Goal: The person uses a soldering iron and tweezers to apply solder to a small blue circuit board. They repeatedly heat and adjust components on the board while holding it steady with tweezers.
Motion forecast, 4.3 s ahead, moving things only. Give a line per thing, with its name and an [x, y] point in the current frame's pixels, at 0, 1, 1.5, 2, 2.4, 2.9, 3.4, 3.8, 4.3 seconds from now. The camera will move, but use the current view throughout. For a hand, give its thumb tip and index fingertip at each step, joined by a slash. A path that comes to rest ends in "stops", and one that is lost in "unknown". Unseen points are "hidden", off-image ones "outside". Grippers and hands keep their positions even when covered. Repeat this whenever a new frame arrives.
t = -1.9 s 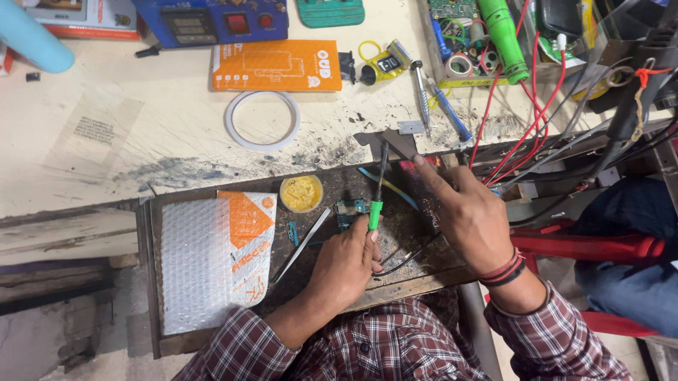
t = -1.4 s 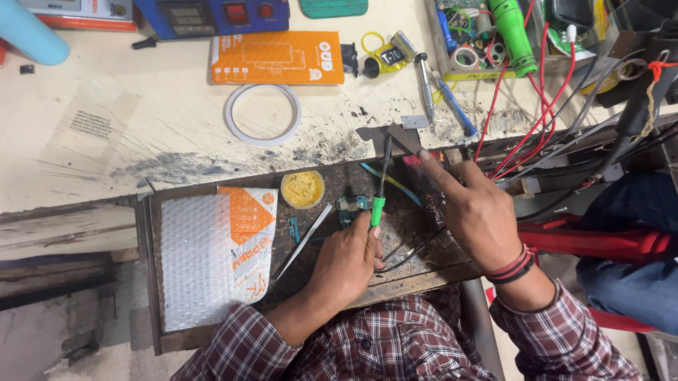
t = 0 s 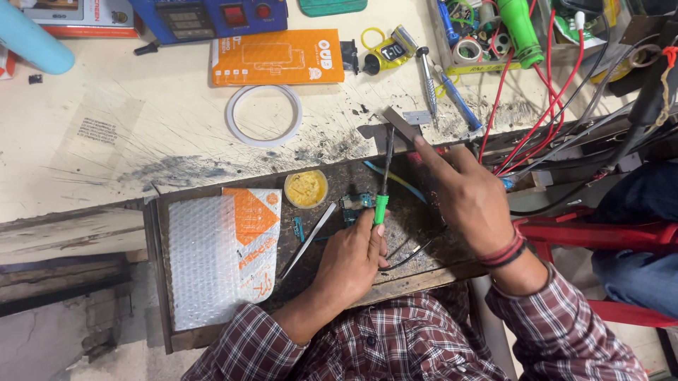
flat metal file: [416, 139] [412, 137] [429, 151] [440, 161] [417, 143] [407, 131] [415, 138] [445, 160] [441, 159]
right hand: [446, 177]/[421, 140] [439, 174]/[417, 142] [454, 187]/[430, 152] [466, 197]/[439, 160] [447, 182]/[421, 146] [440, 171]/[414, 136] [444, 176]/[419, 142] [461, 191]/[440, 160] [463, 190]/[440, 157]

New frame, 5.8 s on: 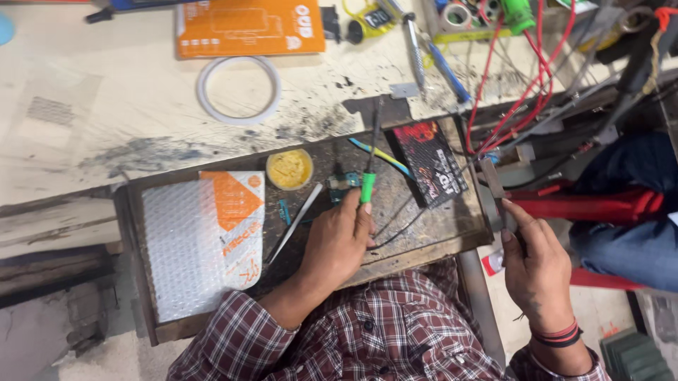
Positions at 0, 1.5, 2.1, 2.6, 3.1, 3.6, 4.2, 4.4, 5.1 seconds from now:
green-handled soldering iron: [369, 181] [362, 181] [376, 195] [363, 200] [370, 190] [399, 175] [380, 182] [383, 187] [411, 200]
left hand: [370, 206]/[369, 198] [365, 204]/[369, 195] [379, 222]/[391, 217] [374, 215]/[386, 214] [385, 208]/[394, 198] [389, 208]/[394, 177] [293, 240]/[278, 220] stops
right hand: [502, 230]/[506, 200] [465, 186]/[470, 160] [403, 294]/[398, 277] [398, 221]/[376, 193] [406, 205]/[407, 182] [439, 195]/[425, 171] [406, 196]/[405, 184] [409, 204]/[406, 188] [430, 211]/[428, 198]

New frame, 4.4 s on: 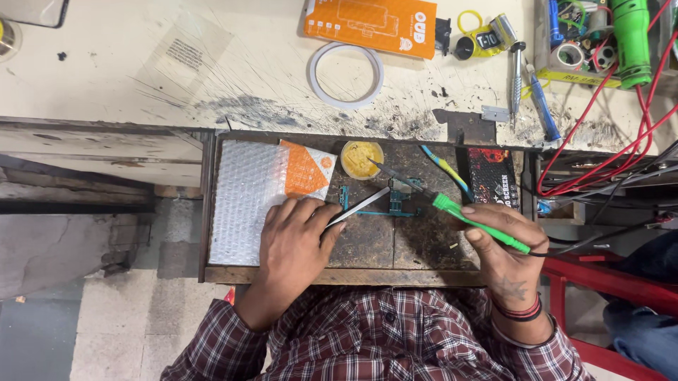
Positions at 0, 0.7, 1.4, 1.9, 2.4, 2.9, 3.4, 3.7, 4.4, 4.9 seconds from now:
green-handled soldering iron: [445, 203] [472, 224] [481, 211] [488, 196] [426, 184] [434, 185] [510, 230] [482, 251] [464, 270] [464, 273]
metal tweezers: [357, 207] [359, 208] [362, 206] [364, 204] [365, 206] [362, 209] [317, 208] [283, 194] [362, 217] [366, 222]
left hand: [343, 226]/[336, 207] [343, 227]/[335, 210] [343, 226]/[339, 213] [343, 227]/[338, 215] [340, 228]/[338, 215] [334, 227]/[335, 214] [307, 218]/[306, 207] [301, 219]/[309, 214] [378, 225]/[372, 218] [385, 227]/[379, 221]
right hand: [468, 227]/[469, 211] [490, 239]/[489, 226] [507, 213]/[508, 220] [521, 184]/[517, 203] [441, 181]/[448, 190] [453, 181]/[459, 189] [539, 239]/[524, 234] [489, 255]/[495, 248] [466, 274]/[473, 266] [464, 275]/[472, 269]

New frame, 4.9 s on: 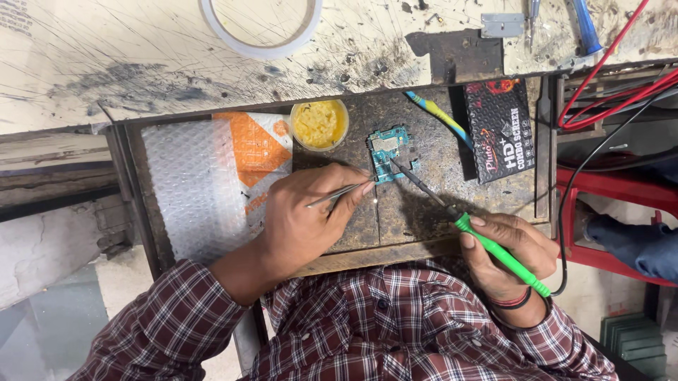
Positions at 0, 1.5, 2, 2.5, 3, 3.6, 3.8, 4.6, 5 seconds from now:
green-handled soldering iron: [465, 223] [438, 222] [436, 219] [434, 216] [432, 215] stops
right hand: [465, 225]/[475, 218] [441, 226]/[450, 222] [439, 224]/[447, 217] [437, 222]/[446, 216] [435, 220]/[443, 216] [436, 220]/[443, 214] stops

